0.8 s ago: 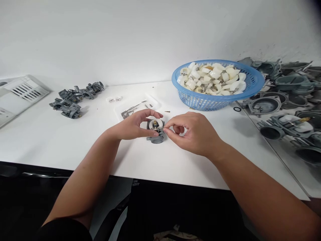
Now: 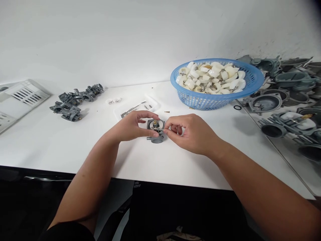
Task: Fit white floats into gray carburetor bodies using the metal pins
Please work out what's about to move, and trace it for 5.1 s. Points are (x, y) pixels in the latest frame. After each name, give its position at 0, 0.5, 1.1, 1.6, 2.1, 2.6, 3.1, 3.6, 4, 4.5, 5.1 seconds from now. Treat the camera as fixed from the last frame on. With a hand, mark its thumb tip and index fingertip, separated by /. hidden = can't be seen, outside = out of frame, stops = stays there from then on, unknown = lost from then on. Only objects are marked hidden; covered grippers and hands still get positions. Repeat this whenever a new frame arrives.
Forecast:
right hand: (170, 132)/(168, 135) (168, 132)/(167, 135) (168, 129)/(167, 131) (167, 128)/(166, 131) (163, 130)/(165, 133) (163, 129)/(164, 131) (163, 131)/(163, 135) (162, 130)/(162, 132) (165, 129)/(165, 130) stops

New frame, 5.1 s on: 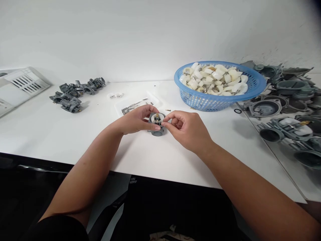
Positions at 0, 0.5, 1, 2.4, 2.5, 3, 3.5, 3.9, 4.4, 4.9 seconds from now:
left hand: (160, 129)/(160, 116) (160, 128)/(159, 116) (157, 128)/(158, 117) (158, 128)/(158, 117) (158, 128)/(158, 117) (155, 126)/(157, 117) stops

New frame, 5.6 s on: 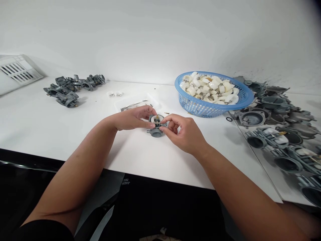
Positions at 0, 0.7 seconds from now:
right hand: (163, 129)/(162, 127) (159, 133)/(164, 112)

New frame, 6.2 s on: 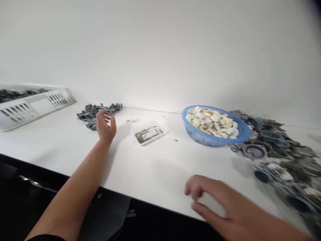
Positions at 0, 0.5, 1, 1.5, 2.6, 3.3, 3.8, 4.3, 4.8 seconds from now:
gray carburetor body: (93, 125) (95, 120) (96, 117) (168, 125) (175, 134) (172, 137) (170, 141) (169, 145) (173, 143)
left hand: (113, 117)/(106, 112) (104, 120)/(92, 118) (103, 121)/(93, 112) (172, 133)/(166, 116) (170, 129)/(174, 144) (179, 147)/(176, 137) (170, 147)/(170, 142) (171, 152)/(173, 147) (171, 146)/(170, 141)
right hand: (180, 197)/(180, 195) (164, 143)/(162, 145) (162, 146)/(161, 147) (164, 145)/(173, 129) (167, 142)/(179, 131) (165, 146)/(178, 136) (163, 149)/(178, 132) (165, 150)/(170, 129) (169, 145)/(173, 137)

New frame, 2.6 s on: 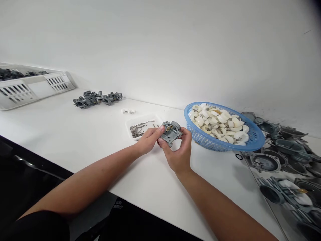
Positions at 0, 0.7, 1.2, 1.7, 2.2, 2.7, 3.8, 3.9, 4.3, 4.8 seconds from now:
gray carburetor body: (171, 132) (167, 135) (164, 139) (164, 143) (168, 142) (166, 140) (163, 140) (164, 139) (162, 139) (163, 142)
left hand: (166, 125)/(169, 143) (173, 147)/(172, 135) (164, 145)/(166, 139) (165, 150)/(168, 145) (165, 144)/(166, 138) (163, 140)/(165, 126) (166, 148)/(166, 129) (165, 148)/(167, 130) (166, 148)/(167, 130) (166, 152)/(168, 131)
right hand: (160, 140)/(177, 129) (159, 143)/(175, 134) (156, 146)/(176, 129) (158, 148)/(167, 125) (164, 142)/(170, 134) (159, 145)/(170, 137) (220, 135)/(233, 131) (226, 142)/(233, 136) (231, 140)/(238, 137) (233, 127)/(243, 130)

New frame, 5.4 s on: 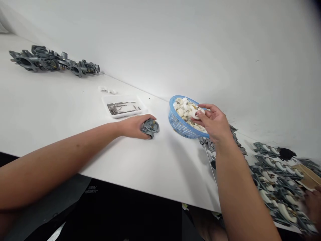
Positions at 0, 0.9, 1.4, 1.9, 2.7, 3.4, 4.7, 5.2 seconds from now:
gray carburetor body: (150, 128) (154, 133) (154, 136) (154, 134) (155, 134) (156, 135) hidden (155, 128)
white plastic float: (200, 114) (164, 129) (161, 128) (158, 130) (157, 130) (157, 129) hidden (155, 125)
left hand: (151, 139)/(156, 120) (156, 146)/(158, 129) (159, 148)/(156, 132) (158, 147)/(163, 125) (157, 148)/(162, 129) (160, 137)/(161, 127) unknown
right hand: (196, 110)/(199, 107) (166, 127)/(168, 125) (163, 132)/(165, 126) (165, 133)/(164, 129) (155, 139)/(160, 125) (161, 130)/(161, 124) (116, 100)/(119, 104) unknown

